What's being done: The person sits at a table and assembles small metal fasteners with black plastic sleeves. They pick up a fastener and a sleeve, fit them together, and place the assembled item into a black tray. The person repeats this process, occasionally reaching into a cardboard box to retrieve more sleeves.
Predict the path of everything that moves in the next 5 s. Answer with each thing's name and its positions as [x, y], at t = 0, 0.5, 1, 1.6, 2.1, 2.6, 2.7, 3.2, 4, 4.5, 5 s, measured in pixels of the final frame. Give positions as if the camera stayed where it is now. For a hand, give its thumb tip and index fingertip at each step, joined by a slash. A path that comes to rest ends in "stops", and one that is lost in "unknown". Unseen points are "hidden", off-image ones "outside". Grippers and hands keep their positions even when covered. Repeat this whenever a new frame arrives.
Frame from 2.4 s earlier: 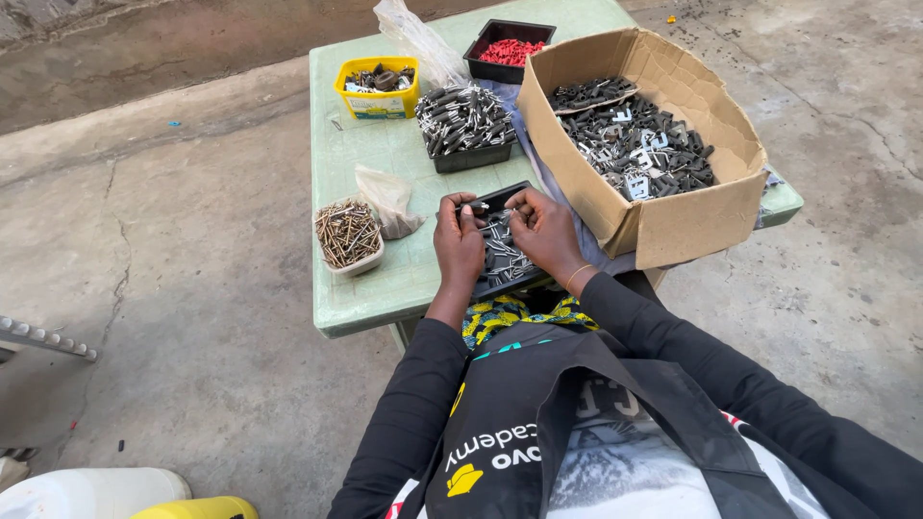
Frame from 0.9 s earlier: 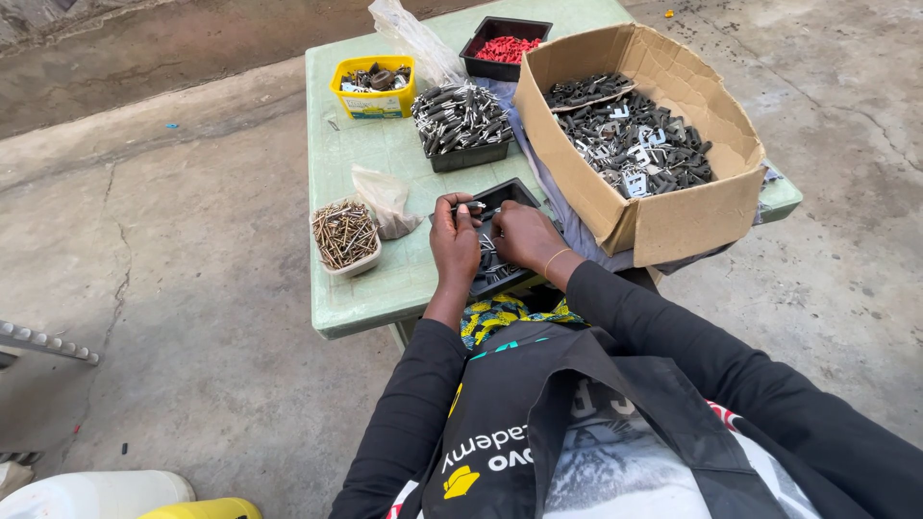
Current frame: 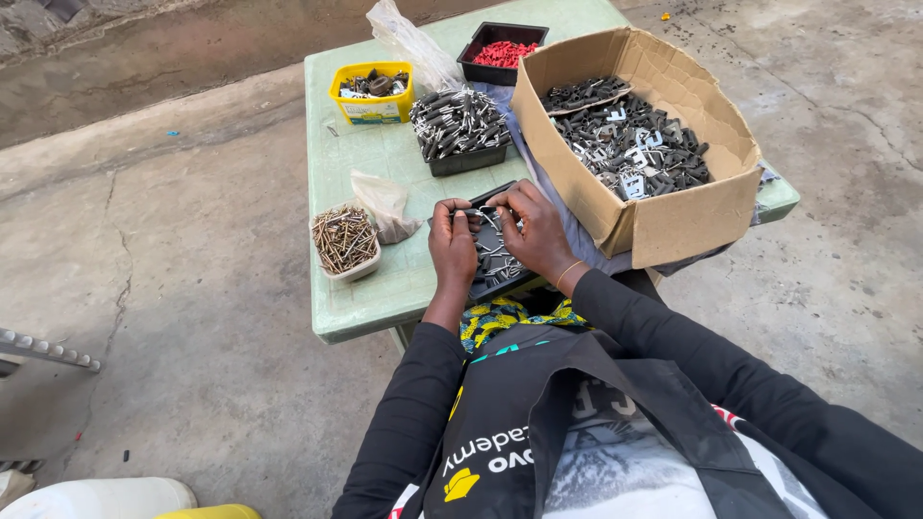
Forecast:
black plastic sleeve with metal tip: [469, 212] [471, 210] [474, 212] [483, 215] [487, 215] [485, 219] [488, 216] [484, 213] [482, 210] [486, 163] [459, 79]
thin silver metal fastener: [489, 212] [494, 213] [489, 212] [495, 215] [496, 216] hidden hidden hidden [493, 210] [500, 165] [466, 76]
left hand: [454, 214]/[466, 206] [461, 213]/[471, 204] [462, 216]/[476, 206] [469, 214]/[481, 208] [474, 218]/[488, 209] [489, 219]/[496, 212] [493, 218]/[496, 211] [491, 214]/[498, 203] [479, 212]/[487, 204] [488, 165]/[486, 152] [467, 151]/[462, 140]
right hand: [501, 205]/[487, 204] [502, 211]/[497, 208] [494, 210]/[493, 203] [493, 212]/[485, 203] [504, 211]/[491, 218] [500, 217]/[489, 204] [498, 218]/[489, 203] [490, 213]/[479, 193] [498, 207]/[497, 208] [500, 170]/[497, 159] [456, 85]/[451, 70]

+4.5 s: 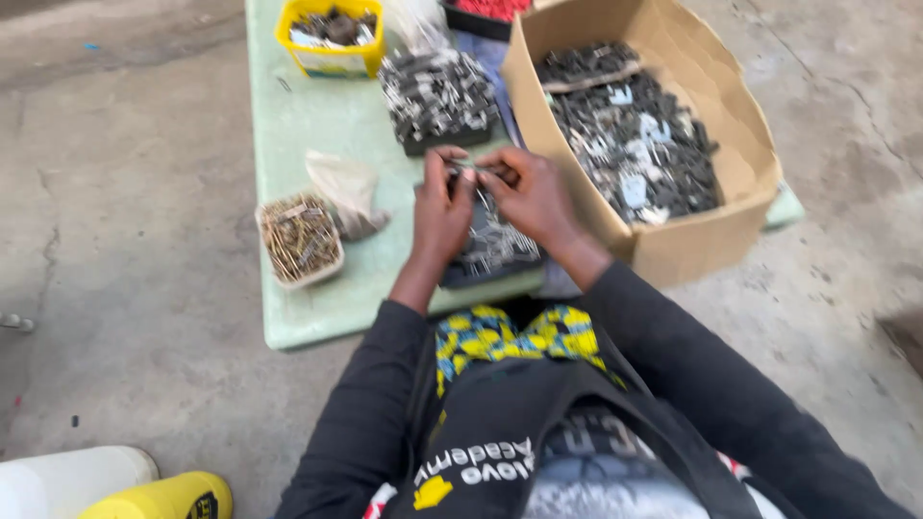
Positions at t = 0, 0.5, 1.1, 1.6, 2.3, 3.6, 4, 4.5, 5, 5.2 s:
black plastic sleeve with metal tip: [464, 166] [436, 53] hidden hidden hidden hidden hidden hidden hidden hidden
thin silver metal fastener: [480, 169] [445, 51] hidden hidden hidden hidden hidden hidden hidden hidden
thin silver metal fastener: hidden hidden hidden hidden hidden hidden [606, 103] [613, 93] [609, 85] [607, 89]
left hand: [467, 169]/[464, 152] [442, 144]/[437, 129] [448, 142]/[442, 129] [600, 71]/[612, 68] [588, 98]/[594, 101] [597, 92]/[600, 95] [602, 102]/[605, 107] [608, 95]/[613, 98] [598, 93]/[603, 98] [598, 95]/[602, 100]
right hand: [480, 175]/[477, 161] [431, 60]/[425, 41] [489, 131]/[484, 113] [646, 106]/[642, 97] [598, 158]/[602, 156] [592, 146]/[591, 147] [617, 104]/[615, 99] [620, 89]/[623, 87] [661, 116]/[653, 106] [647, 135]/[638, 121]

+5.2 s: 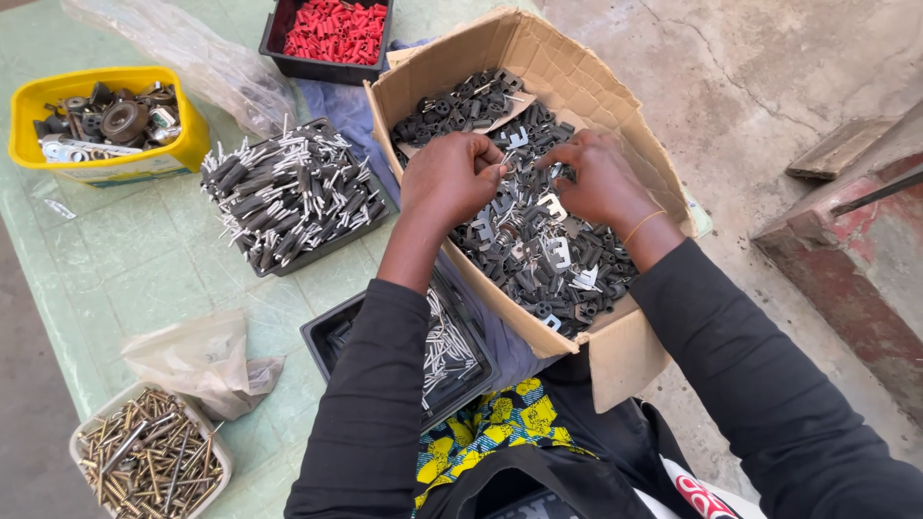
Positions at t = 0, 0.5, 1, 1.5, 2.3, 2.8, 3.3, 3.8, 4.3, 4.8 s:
right hand: [555, 183]/[541, 167] [531, 168]/[536, 166] [534, 167]/[535, 157] [521, 184]/[521, 180] [540, 187]/[527, 184] [537, 193]/[525, 191] [542, 215]/[539, 207] [540, 208]/[535, 204] [532, 161]/[529, 155] [517, 175]/[515, 160]

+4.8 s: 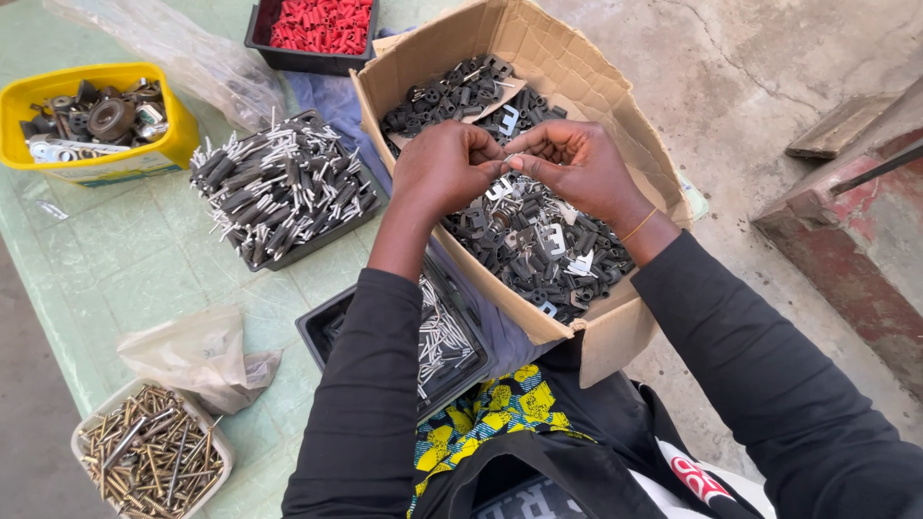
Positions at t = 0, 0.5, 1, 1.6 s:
left hand: [499, 167]/[504, 167] [501, 182]/[507, 180] [504, 180]/[514, 177] [520, 173]/[515, 162]
right hand: [507, 162]/[504, 147] [519, 182]/[513, 176] [523, 171]/[520, 167] [519, 170]/[515, 164]

